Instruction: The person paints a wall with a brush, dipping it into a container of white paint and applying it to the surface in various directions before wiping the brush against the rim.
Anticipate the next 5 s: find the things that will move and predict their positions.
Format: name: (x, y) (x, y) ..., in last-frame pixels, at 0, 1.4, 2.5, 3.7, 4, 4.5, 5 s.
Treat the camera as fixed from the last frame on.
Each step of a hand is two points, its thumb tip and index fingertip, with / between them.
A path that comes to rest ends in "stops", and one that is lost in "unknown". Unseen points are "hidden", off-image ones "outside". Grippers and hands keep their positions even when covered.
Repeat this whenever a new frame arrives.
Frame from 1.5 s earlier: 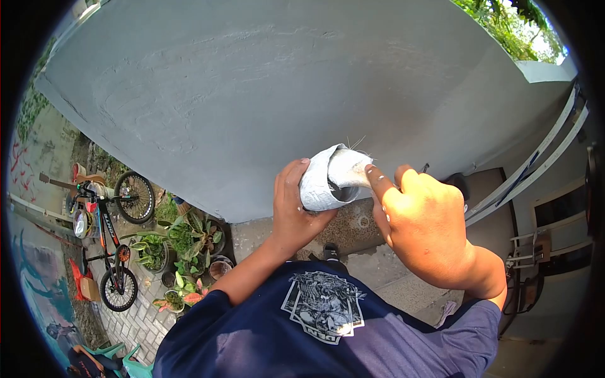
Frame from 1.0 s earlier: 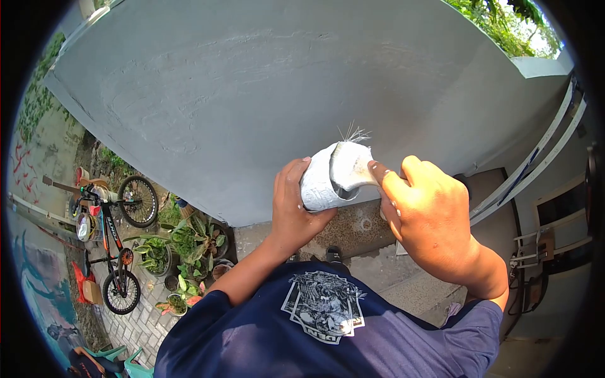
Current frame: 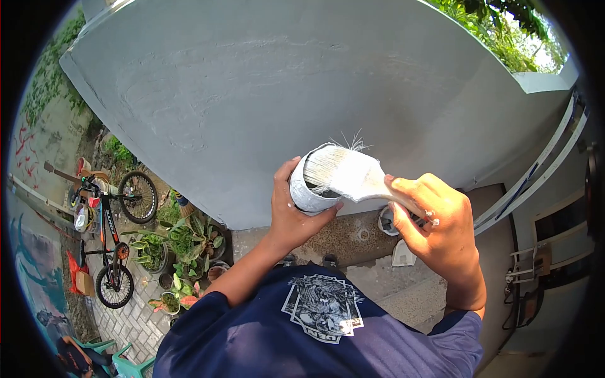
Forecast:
white paint container: (312, 186) (312, 177) (325, 184) (372, 193) (380, 189) (385, 181) (386, 180)
wide paintbrush with wooden handle: (360, 178) (364, 173) (379, 172) (407, 177) (406, 174) (439, 132) (406, 154)
left hand: (340, 205)/(300, 158) (336, 202)/(307, 150) (340, 209)/(315, 161) (396, 207)/(358, 185) (400, 203)/(371, 184) (405, 199)/(378, 174) (405, 199)/(379, 174)
right hand: (399, 207)/(394, 180) (404, 199)/(401, 175) (394, 192)/(396, 184) (411, 188)/(407, 193) (410, 186)/(407, 190) (445, 147)/(439, 153) (407, 164)/(403, 171)

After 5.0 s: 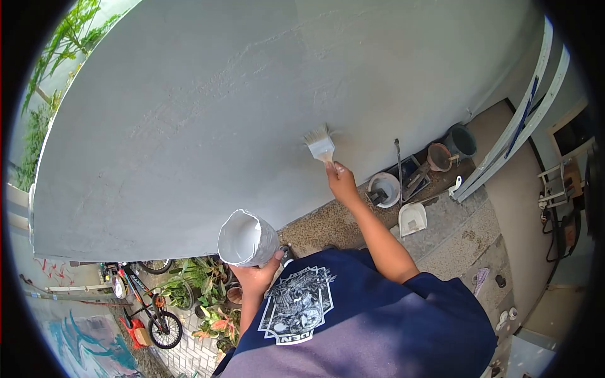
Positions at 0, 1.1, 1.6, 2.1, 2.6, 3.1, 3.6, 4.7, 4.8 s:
white paint container: (247, 239) (244, 255) (247, 247) (246, 251) (244, 248) (238, 259) (239, 264) stops
wide paintbrush with wooden handle: (322, 149) (328, 192) (326, 100) (334, 142) (320, 130) (285, 140) (314, 180) (300, 161) (287, 141)
left hand: (280, 252)/(243, 230) (278, 262)/(235, 244) (282, 258)/(246, 239) (280, 262)/(245, 242) (280, 258)/(243, 238) (273, 266)/(236, 249) (274, 271)/(238, 254) (270, 274)/(233, 258) (270, 273)/(231, 257)
right hand: (326, 164)/(327, 171) (332, 195)/(334, 203) (337, 122)/(334, 140) (343, 148)/(346, 168) (325, 145)/(324, 156) (299, 158)/(307, 177) (319, 191)/(324, 197) (304, 170)/(307, 187) (299, 161)/(300, 182)

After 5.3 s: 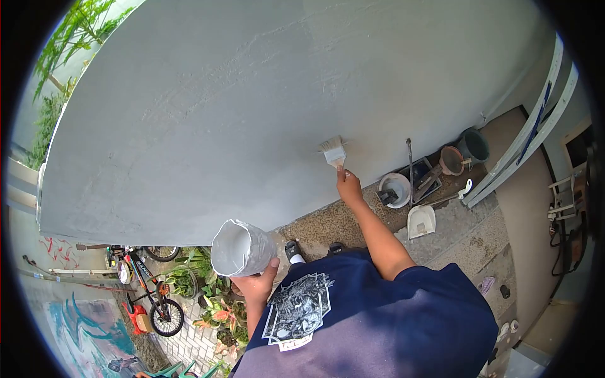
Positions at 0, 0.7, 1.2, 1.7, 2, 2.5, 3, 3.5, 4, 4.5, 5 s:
white paint container: (242, 249) (247, 241) (246, 246) (244, 241) (240, 240) (240, 243) (244, 250) (246, 242) (250, 238) (255, 233) (259, 236)
wide paintbrush with wooden handle: (335, 156) (345, 13) (345, 165) (300, 28) (307, 126) (274, 126) (332, 190) (313, 107) (324, 140) (333, 116) (333, 140)
left hand: (276, 259)/(246, 241) (283, 256)/(249, 231) (278, 258)/(243, 236) (279, 256)/(246, 232) (274, 253)/(243, 230) (274, 256)/(239, 233) (278, 263)/(247, 243) (280, 256)/(251, 234) (283, 251)/(250, 228) (289, 247)/(259, 224) (294, 251)/(262, 226)
right hand: (338, 166)/(339, 175) (360, 45)/(362, 84) (349, 170)/(351, 186) (317, 63)/(317, 100) (311, 146)/(313, 159) (287, 150)/(295, 166) (333, 194)/(340, 202) (334, 134)/(331, 149) (338, 156)/(335, 163) (345, 135)/(342, 144) (346, 158)/(339, 164)

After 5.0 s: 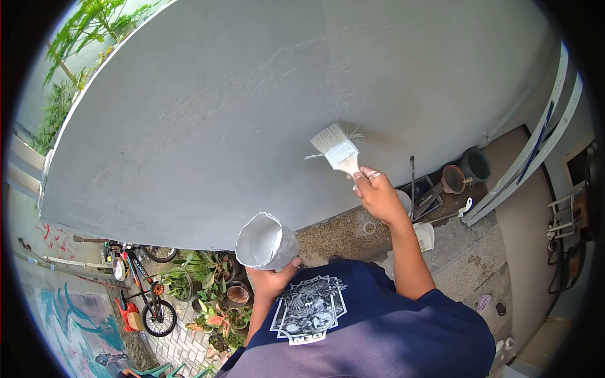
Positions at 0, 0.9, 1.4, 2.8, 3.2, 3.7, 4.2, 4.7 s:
white paint container: (266, 243) (269, 238) (258, 230) (216, 219) (222, 219) (225, 210) (228, 215) (237, 210)
wide paintbrush with wooden handle: (342, 154) (328, 134) (331, 126) (335, 140) (372, 138) (361, 126) stops
left hand: (299, 259)/(269, 233) (303, 258)/(272, 228) (288, 251)/(264, 222) (222, 248)/(216, 200) (223, 248)/(225, 202) (227, 240)/(229, 195) (229, 244)/(231, 198) (238, 242)/(239, 194)
right hand: (354, 173)/(346, 178) (338, 154)/(335, 158) (349, 149)/(349, 141) (337, 164)/(346, 154) (374, 163)/(382, 153) (367, 149)/(376, 140) (368, 150)/(379, 142) (367, 149)/(375, 142)

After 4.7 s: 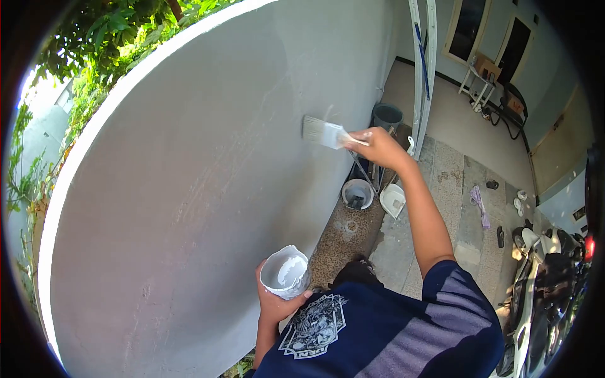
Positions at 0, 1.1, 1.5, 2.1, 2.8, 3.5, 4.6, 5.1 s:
white paint container: (285, 272) (350, 223) (343, 232) (336, 240) (345, 232) (345, 230) (336, 226) (330, 223)
wide paintbrush with wooden handle: (333, 136) (332, 186) (314, 139) (349, 68) (324, 93) (329, 102) (326, 103) (325, 136)
left hand: (311, 294)/(275, 259) (376, 229)/(330, 211) (372, 243)/(326, 222) (368, 250)/(326, 234) (377, 234)/(342, 224) (377, 234)/(337, 223) (366, 236)/(327, 215) (359, 232)/(321, 213)
right hand: (347, 148)/(345, 141) (337, 185)/(342, 193) (328, 147)/(330, 161) (365, 85)/(364, 107) (340, 114)/(345, 133) (343, 119)/(344, 139) (340, 121)/(348, 140) (337, 142)/(346, 156)

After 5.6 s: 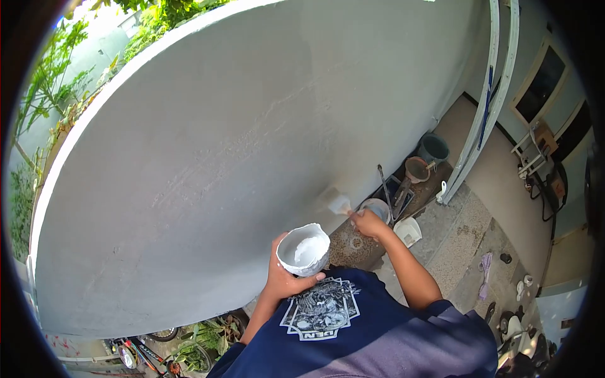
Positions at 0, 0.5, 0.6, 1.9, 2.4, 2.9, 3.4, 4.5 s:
white paint container: (303, 250) (286, 256) (283, 257) hidden (329, 257) (306, 272) (261, 289) (274, 279)
wide paintbrush with wooden handle: (340, 204) (338, 212) (331, 165) (329, 168) (337, 175) (418, 22) (335, 147) (350, 110)
left hand: (324, 276)/(294, 232) (305, 287)/(280, 240) (299, 284)/(276, 239) unknown
right hand: (348, 207)/(353, 219) (346, 206)/(352, 224) (347, 171)/(351, 194) (335, 180)/(335, 197) (347, 178)/(351, 188) (426, 42)/(410, 63) (333, 165)/(323, 179) (368, 140)/(361, 152)

